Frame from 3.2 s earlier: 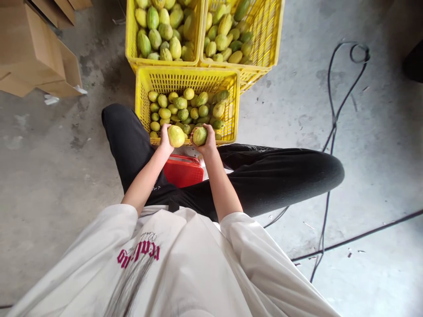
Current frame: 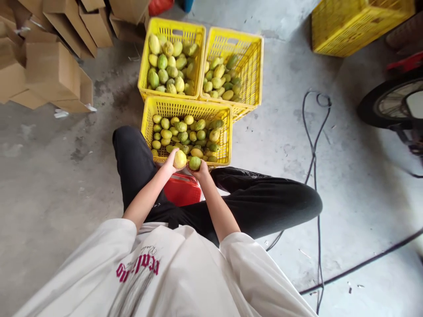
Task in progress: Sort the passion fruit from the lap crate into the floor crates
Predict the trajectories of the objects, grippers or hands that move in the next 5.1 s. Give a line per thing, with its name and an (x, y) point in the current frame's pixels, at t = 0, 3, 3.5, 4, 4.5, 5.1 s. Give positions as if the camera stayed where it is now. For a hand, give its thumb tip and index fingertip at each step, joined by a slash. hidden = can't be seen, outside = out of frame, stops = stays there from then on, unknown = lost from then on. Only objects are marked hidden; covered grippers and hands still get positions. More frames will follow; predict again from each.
left hand: (175, 147)/(177, 152) (201, 140)/(200, 147) (166, 156)/(166, 153) (167, 174)/(163, 170) unknown
right hand: (194, 153)/(195, 157) (190, 160)/(191, 163) (190, 159)/(190, 162) (188, 163)/(188, 161) (191, 165)/(189, 164) (190, 164)/(188, 164)

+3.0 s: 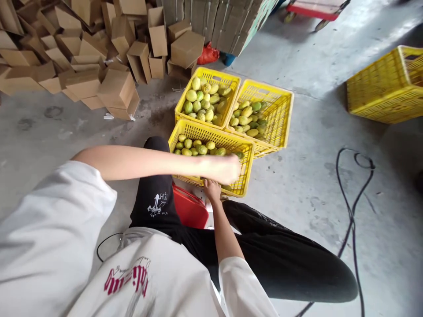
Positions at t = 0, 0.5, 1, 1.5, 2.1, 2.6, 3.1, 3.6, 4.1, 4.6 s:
left hand: (222, 162)/(220, 167) (184, 169)/(185, 166) (180, 186)/(178, 181) unknown
right hand: (204, 180)/(205, 183) (204, 179)/(204, 182) (202, 183)/(202, 180) (204, 186)/(203, 184) (203, 185)/(201, 184) (203, 183)/(201, 183) (204, 183)/(201, 183) (202, 184)/(201, 182) (196, 183)/(198, 182) (197, 184)/(198, 183)

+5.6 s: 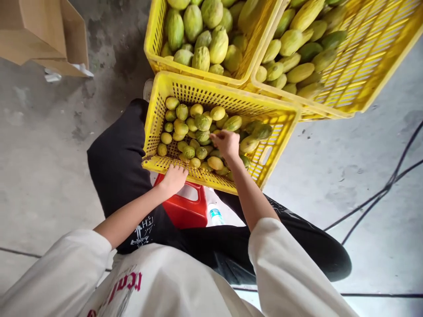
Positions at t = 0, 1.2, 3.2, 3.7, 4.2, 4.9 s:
yellow passion fruit: hidden hidden (184, 178) (183, 177) (183, 169) (181, 184)
yellow-green striped passion fruit: hidden hidden hidden hidden (230, 126) (229, 201)
yellow plastic crate of small fruit: (215, 135) (222, 132) (217, 132) (219, 132) (214, 132) (209, 148)
left hand: (183, 176)/(183, 173) (181, 178)/(182, 170) (176, 180)/(182, 169) (176, 179)/(182, 168) (180, 175)/(181, 162) (178, 173)/(185, 170)
right hand: (209, 134)/(210, 139) (196, 140)/(196, 132) (243, 113)/(238, 119) (233, 126)/(250, 119) (219, 133)/(231, 124) (235, 194)/(216, 181)

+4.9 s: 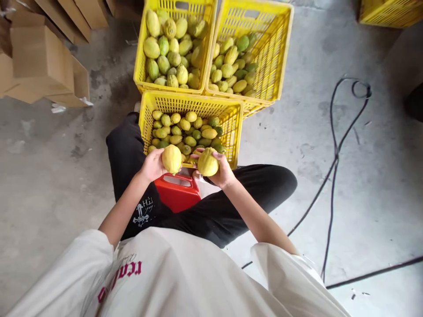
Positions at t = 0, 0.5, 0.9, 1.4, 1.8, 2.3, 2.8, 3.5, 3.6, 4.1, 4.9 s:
yellow-green striped passion fruit: (208, 162) (194, 160) (193, 161) (194, 159) (197, 158) (198, 160) (194, 159) (194, 159) (195, 159) (196, 158) (199, 159)
right hand: (209, 151)/(197, 152) (197, 154)/(193, 152) (190, 156)/(191, 153) (195, 154)/(194, 152) (201, 149)/(194, 151) (196, 151)/(194, 152) (198, 152)/(194, 151) (196, 152)/(193, 151) (194, 153)/(193, 151) (201, 148)/(196, 150) (204, 148)/(196, 152)

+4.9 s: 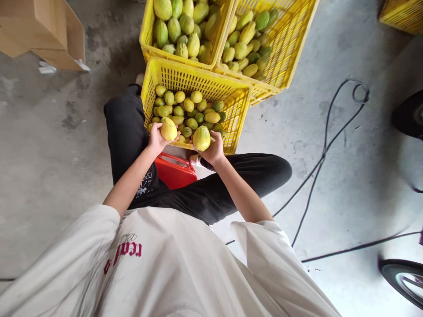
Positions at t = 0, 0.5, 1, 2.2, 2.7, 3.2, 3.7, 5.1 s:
yellow passion fruit: (169, 129) (170, 132) (172, 130) (174, 131) (174, 130) (177, 134) (179, 133) (176, 135)
left hand: (162, 122)/(171, 121) (169, 122)/(173, 120) (167, 122)/(171, 120) (173, 123)/(176, 121) (169, 120)/(176, 120) (178, 127)/(179, 119) (177, 126)/(177, 118) (175, 127)/(182, 123)
right hand: (208, 127)/(200, 131) (199, 132)/(197, 132) (203, 131)/(198, 130) (210, 123)/(206, 127) (203, 131)/(199, 131) (201, 132)/(200, 130) (208, 127)/(201, 129) (198, 133)/(199, 130)

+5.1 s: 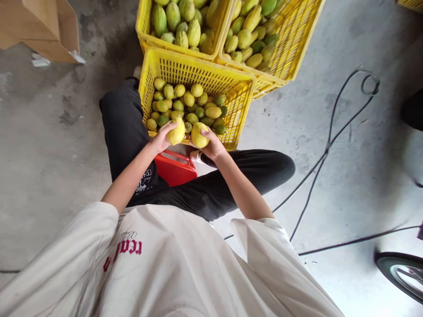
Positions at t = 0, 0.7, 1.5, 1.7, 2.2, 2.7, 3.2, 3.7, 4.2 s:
yellow passion fruit: (176, 131) (178, 132) (165, 133) (164, 134) (164, 136) (168, 138) (170, 137) (176, 131) (169, 130)
left hand: (175, 123)/(181, 119) (178, 125)/(182, 118) (158, 110)/(166, 120) (157, 109)/(165, 121) (158, 119)/(166, 122) (168, 118)/(172, 127) (168, 120)/(173, 125) (174, 119)/(175, 123) (170, 110)/(174, 121)
right hand: (198, 129)/(199, 126) (200, 130)/(198, 126) (201, 128)/(202, 127) (200, 128)/(201, 128) (204, 125)/(201, 126) (203, 125)/(202, 126) (206, 123)/(204, 127) (200, 124)/(201, 127) (209, 115)/(199, 124)

